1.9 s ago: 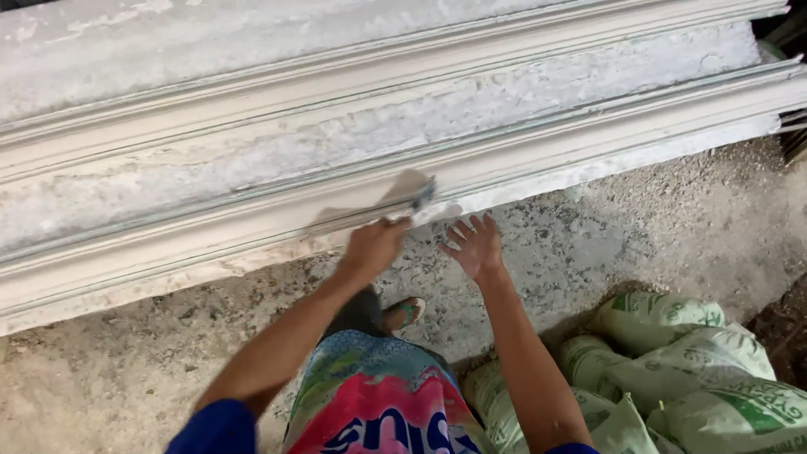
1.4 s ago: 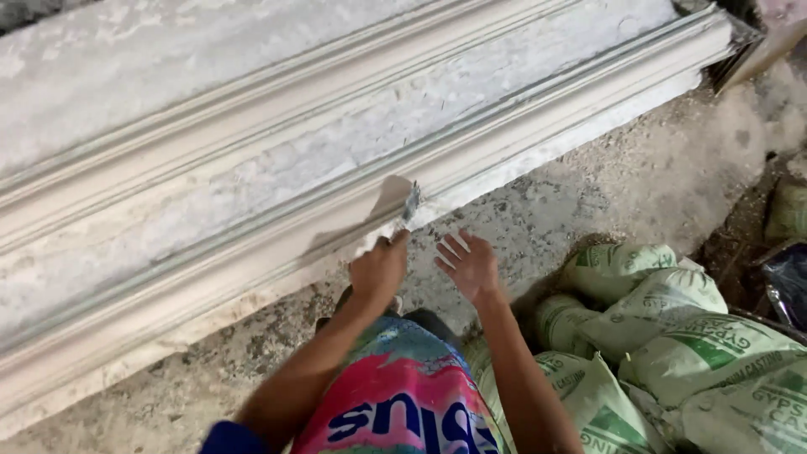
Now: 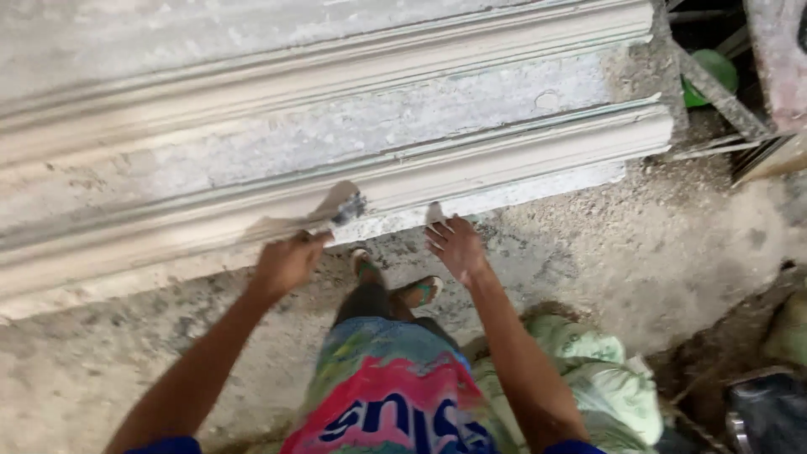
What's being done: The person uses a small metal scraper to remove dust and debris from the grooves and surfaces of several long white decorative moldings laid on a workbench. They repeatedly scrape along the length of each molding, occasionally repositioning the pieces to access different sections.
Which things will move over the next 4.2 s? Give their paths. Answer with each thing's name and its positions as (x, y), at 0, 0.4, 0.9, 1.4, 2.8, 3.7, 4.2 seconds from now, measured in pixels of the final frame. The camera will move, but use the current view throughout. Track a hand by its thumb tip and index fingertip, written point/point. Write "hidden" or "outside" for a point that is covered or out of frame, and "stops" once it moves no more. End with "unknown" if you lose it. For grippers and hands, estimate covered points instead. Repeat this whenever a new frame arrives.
small metal scraper: (343, 214) (360, 214) (364, 206) (417, 196) (474, 187) (602, 158) (592, 157)
long white decorative molding: (340, 204) (340, 204) (340, 204) (340, 204) (340, 204) (423, 182) (453, 168)
left hand: (314, 246)/(329, 241) (327, 247)/(344, 237) (348, 240)/(358, 231) (392, 235)/(403, 218) (459, 216)/(469, 206) (581, 190)/(588, 181) (576, 190)/(573, 188)
right hand: (458, 213)/(446, 216) (466, 213)/(455, 215) (464, 214)/(454, 215) (514, 221)/(502, 224) (653, 161)/(633, 150) (646, 172)/(627, 161) (695, 101)/(673, 110)

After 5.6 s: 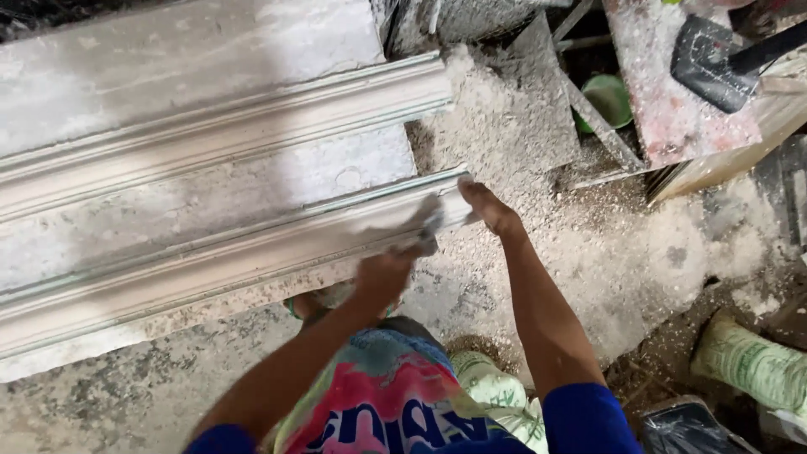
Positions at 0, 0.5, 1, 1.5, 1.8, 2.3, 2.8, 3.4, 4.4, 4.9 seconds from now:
small metal scraper: (425, 230) (438, 232) (438, 239) (228, 354) (111, 419) outside outside outside outside outside
long white decorative molding: (240, 259) (244, 267) (77, 333) stops
left hand: (398, 273)/(411, 256) (427, 254)/(430, 256) (413, 273)/(424, 261) (248, 385)/(227, 370) (131, 439)/(143, 437) outside outside outside outside outside
right hand: (457, 182)/(462, 190) (481, 171)/(458, 191) (491, 189)/(468, 201) (435, 319)/(433, 318) (300, 350)/(301, 341) outside outside outside outside outside

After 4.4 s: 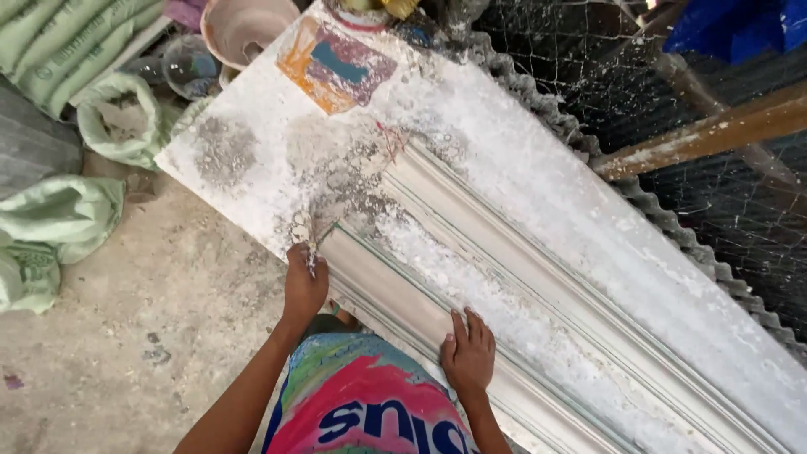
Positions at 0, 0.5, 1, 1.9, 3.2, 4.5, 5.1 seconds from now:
small metal scraper: (310, 246) (320, 224) (413, 275) (419, 257) outside outside outside
left hand: (320, 255)/(306, 242) (332, 260)/(325, 239) (395, 273)/(404, 260) (401, 262)/(407, 254) outside outside outside
right hand: (452, 332)/(454, 309) (431, 316)/(439, 289) (421, 293)/(415, 269) (458, 355)/(497, 339) (550, 435)/outside outside outside

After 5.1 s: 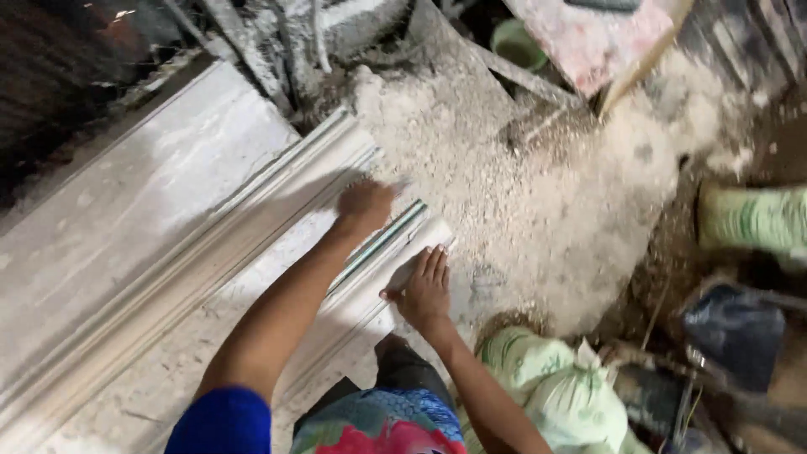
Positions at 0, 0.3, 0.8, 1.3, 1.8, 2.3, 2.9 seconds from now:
small metal scraper: (393, 189) (287, 301) outside outside outside outside outside
left hand: (382, 207)/(374, 215) (293, 331)/(289, 338) outside outside outside outside outside
right hand: (381, 297)/(428, 251) (415, 285)/(423, 258) outside/(240, 448) outside outside outside outside

